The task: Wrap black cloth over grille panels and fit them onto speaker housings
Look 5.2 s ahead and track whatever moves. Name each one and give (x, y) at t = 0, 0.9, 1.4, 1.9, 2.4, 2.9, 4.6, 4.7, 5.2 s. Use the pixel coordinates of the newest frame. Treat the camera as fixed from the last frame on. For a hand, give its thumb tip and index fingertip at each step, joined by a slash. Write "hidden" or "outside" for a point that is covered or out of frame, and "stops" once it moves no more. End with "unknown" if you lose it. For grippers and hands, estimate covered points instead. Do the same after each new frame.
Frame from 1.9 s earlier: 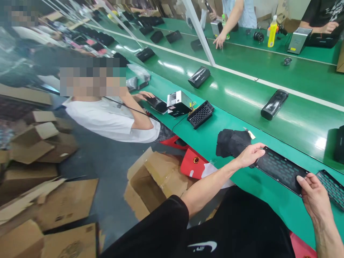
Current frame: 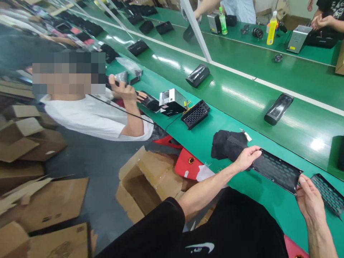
cloth-lined black grille panel: (276, 171) (244, 140) (254, 141) (268, 156) hidden hidden hidden hidden hidden
black speaker housing: (279, 108) (277, 106) (275, 124) (271, 170) (260, 170) (267, 169) (304, 190) (290, 199) (297, 198)
left hand: (263, 153)/(261, 154) (237, 127)/(258, 136) (245, 131)/(265, 134) (265, 148)/(277, 152) (270, 154)/(285, 148) (275, 154)/(278, 135) (276, 172)/(280, 138) (285, 194)/(295, 146) (271, 179)/(277, 142)
right hand: (299, 177)/(299, 177) (275, 112)/(282, 114) unknown

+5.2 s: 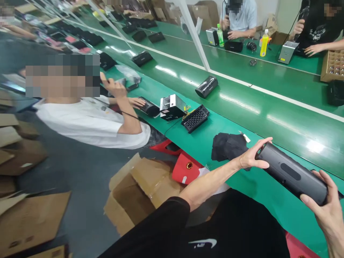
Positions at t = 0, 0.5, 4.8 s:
black speaker housing: (292, 174) (275, 190) hidden
left hand: (270, 171)/(274, 140) (268, 166)/(260, 160) (163, 202)/(168, 198)
right hand: (301, 194)/(319, 174) (291, 189)/(291, 184) unknown

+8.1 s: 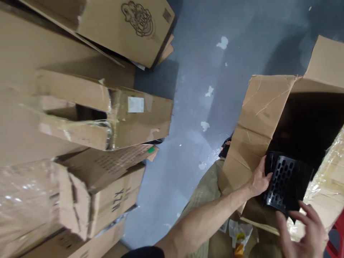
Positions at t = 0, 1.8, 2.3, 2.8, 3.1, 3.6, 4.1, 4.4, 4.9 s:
stack of black grille panels: (286, 183) (252, 151) (254, 151) (256, 151) (256, 155) (263, 202) outside hidden hidden
left hand: (279, 175)/(273, 156) (245, 141)/(251, 141) unknown
right hand: (272, 208)/(286, 205) (282, 126)/(285, 127) (281, 127)/(284, 127) (290, 128)/(305, 126) (287, 129)/(298, 126) (286, 210)/(296, 193) outside unknown

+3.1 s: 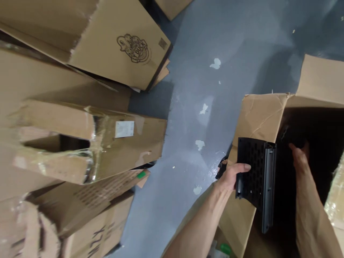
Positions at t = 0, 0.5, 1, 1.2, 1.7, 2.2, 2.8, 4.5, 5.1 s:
stack of black grille panels: (256, 179) (271, 251) hidden hidden hidden hidden hidden hidden hidden
left hand: (248, 167)/(249, 168) (265, 253)/(266, 247) unknown
right hand: (288, 144)/(300, 138) outside/(310, 229) unknown

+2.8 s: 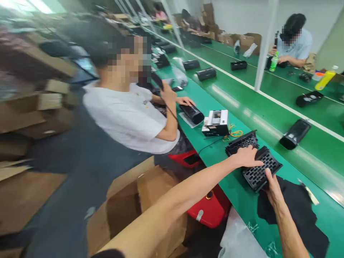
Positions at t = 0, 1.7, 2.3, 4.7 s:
stack of black grille panels: hidden hidden (167, 221) (146, 235)
left hand: (264, 164)/(255, 154) outside (158, 234)/(163, 226) (130, 237)/(153, 230)
right hand: (266, 167)/(266, 164) outside/(153, 252) (168, 214)/(187, 198) (140, 234)/(162, 212)

